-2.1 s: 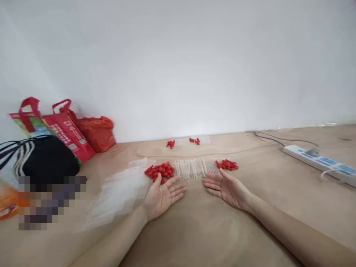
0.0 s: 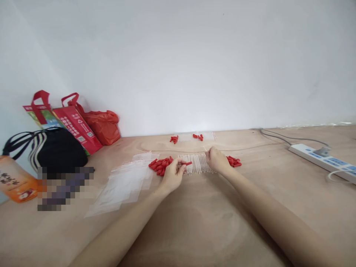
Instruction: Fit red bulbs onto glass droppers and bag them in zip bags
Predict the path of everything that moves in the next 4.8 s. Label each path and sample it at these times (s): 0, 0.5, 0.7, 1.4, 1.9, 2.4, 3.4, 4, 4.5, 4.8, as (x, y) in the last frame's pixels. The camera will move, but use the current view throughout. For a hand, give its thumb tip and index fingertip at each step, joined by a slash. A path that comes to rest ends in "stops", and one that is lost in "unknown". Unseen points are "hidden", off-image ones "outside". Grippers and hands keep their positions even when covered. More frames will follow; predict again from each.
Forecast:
red rubber bulb: (188, 163) (187, 173) (187, 175) (187, 178) (188, 181) (189, 183) (188, 176) (213, 154) stops
glass dropper tube: (207, 154) (200, 173) (200, 172) (197, 178) (198, 181) (198, 182) (198, 176) (216, 163) stops
left hand: (184, 165)/(186, 163) (187, 179)/(191, 173) (187, 179)/(191, 174) (191, 179)/(193, 180) (192, 182)/(194, 184) (194, 184)/(194, 186) (189, 178)/(192, 172) (188, 181)/(191, 178) stops
right hand: (207, 154)/(208, 155) (204, 176)/(199, 175) (205, 176)/(200, 176) (202, 183)/(197, 181) (204, 182)/(196, 182) (202, 182)/(199, 184) (205, 179)/(202, 179) (218, 163)/(215, 161) (219, 159)/(218, 159) (235, 155)/(236, 157)

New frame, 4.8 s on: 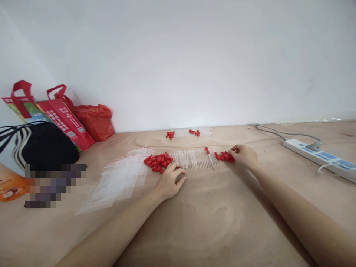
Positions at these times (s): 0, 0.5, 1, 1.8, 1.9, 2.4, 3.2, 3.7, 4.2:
red rubber bulb: hidden (222, 155) (208, 160) (200, 179) (200, 179) (199, 170) (199, 174) (199, 176) (199, 177)
glass dropper tube: hidden hidden hidden hidden (187, 154) (188, 171) (191, 173) (192, 175) (192, 176)
left hand: (184, 177)/(187, 175) (184, 177)/(187, 176) (189, 160)/(187, 157) (189, 152)/(186, 152) (187, 155)/(185, 156) (183, 173)/(187, 172) (184, 175)/(190, 174) (183, 177)/(193, 175) (183, 178)/(192, 176)
right hand: (230, 151)/(231, 152) (220, 157)/(222, 156) (214, 162)/(211, 161) (201, 180)/(199, 177) (201, 180)/(199, 179) (201, 172)/(196, 168) (199, 176)/(194, 173) (200, 178)/(195, 178) (199, 180)/(196, 179)

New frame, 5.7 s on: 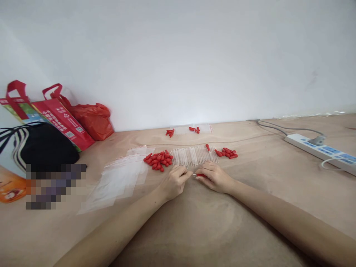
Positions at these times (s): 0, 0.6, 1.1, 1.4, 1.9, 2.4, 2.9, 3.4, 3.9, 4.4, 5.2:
red rubber bulb: (199, 175) (202, 162) (216, 140) (209, 144) (214, 146) stops
glass dropper tube: (194, 175) (193, 168) (216, 156) (215, 156) (218, 157) stops
red rubber bulb: hidden hidden hidden hidden hidden hidden (219, 145) (201, 168) (199, 170) (200, 171) (200, 175)
left hand: (186, 176)/(193, 175) (190, 175)/(193, 169) (187, 173)/(189, 170) (187, 174)/(188, 172) (187, 169)/(186, 169) (195, 152)/(187, 152) (194, 152)/(187, 150) (185, 170)/(188, 168) (186, 172)/(189, 171) (184, 173)/(193, 171) (186, 176)/(193, 175)
right hand: (197, 179)/(195, 177) (197, 168)/(198, 163) (213, 145)/(214, 142) (209, 147)/(211, 142) (217, 149)/(220, 152) (218, 149)/(221, 153) (219, 145)/(221, 149) (203, 170)/(197, 167) (200, 173)/(194, 172) (200, 175)/(195, 173) (199, 179)/(196, 177)

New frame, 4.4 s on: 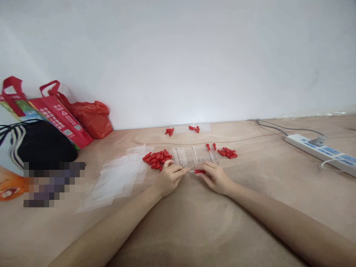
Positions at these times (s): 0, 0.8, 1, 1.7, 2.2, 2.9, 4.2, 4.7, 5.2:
red rubber bulb: (200, 171) (199, 175) (199, 175) (200, 171) (214, 142) (215, 144) (220, 146) stops
glass dropper tube: (191, 171) (192, 174) (192, 174) (192, 171) (205, 158) (216, 155) (221, 156) stops
left hand: (183, 172)/(192, 171) (185, 176)/(193, 175) (187, 176)/(193, 175) (190, 175)/(193, 173) (188, 174)/(189, 164) (188, 174)/(189, 174) (187, 154)/(184, 153) (197, 153)/(191, 152) (195, 149)/(193, 150)
right hand: (199, 175)/(194, 173) (198, 179)/(195, 176) (198, 178)/(196, 176) (196, 177)/(195, 173) (212, 144)/(214, 138) (216, 146)/(216, 141) (224, 152)/(224, 152) (225, 148)/(227, 150) (218, 147)/(216, 143)

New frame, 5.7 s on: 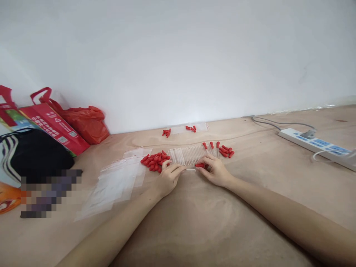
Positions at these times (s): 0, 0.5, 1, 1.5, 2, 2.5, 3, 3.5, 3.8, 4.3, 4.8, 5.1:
red rubber bulb: (200, 165) (197, 169) (194, 170) (193, 174) (188, 176) (187, 178) (189, 174) (203, 147) (222, 141) (215, 142) (216, 144) (214, 145)
glass dropper tube: (189, 170) (188, 169) (190, 170) (190, 173) (188, 174) (188, 177) (188, 174) (197, 158) (222, 153) (222, 155) stops
left hand: (181, 171)/(187, 170) (180, 171)/(187, 170) (180, 173)/(190, 171) (181, 174)/(188, 172) (186, 174)/(186, 174) stops
right hand: (200, 168)/(197, 168) (198, 172)/(191, 168) (197, 174)/(194, 173) (196, 176)/(195, 175) (195, 176)/(193, 174) (193, 176)/(193, 176) (194, 175)/(191, 171) (207, 149)/(205, 142) (223, 135)/(220, 134) (213, 143)/(215, 141) (217, 146)/(217, 146) (218, 147)/(217, 148)

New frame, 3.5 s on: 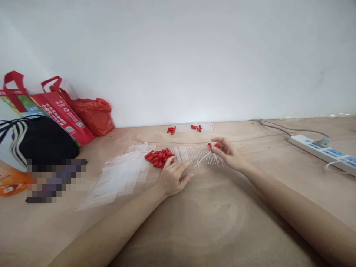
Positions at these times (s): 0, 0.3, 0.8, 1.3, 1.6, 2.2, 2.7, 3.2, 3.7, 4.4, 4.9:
red rubber bulb: (217, 145) (232, 141) (224, 142) (225, 144) (223, 145) (219, 143) stops
glass dropper tube: (204, 157) (228, 154) (227, 156) (227, 157) (226, 157) hidden hidden (224, 154) stops
red rubber bulb: hidden hidden hidden hidden hidden hidden hidden hidden (236, 153) (215, 154) (201, 165)
glass dropper tube: hidden hidden hidden hidden hidden hidden (215, 145) (188, 158) (186, 161) (189, 162) (190, 165)
left hand: (192, 175)/(193, 163) (191, 175)/(193, 163) (191, 174)/(192, 169) (191, 175)/(191, 171) (190, 175)/(191, 172) (187, 170)/(187, 169) (187, 168)/(190, 168) (185, 165)/(189, 161) (182, 165)/(188, 161) (184, 166)/(189, 164) (186, 166)/(190, 167)
right hand: (214, 148)/(212, 142) (230, 136)/(227, 135) (219, 143)/(220, 141) (223, 147)/(222, 147) (224, 148)/(222, 149) (223, 152)/(223, 154) (213, 148)/(218, 154) (187, 162)/(188, 163) (232, 154)/(234, 151) (221, 158)/(217, 150) (201, 168)/(198, 165)

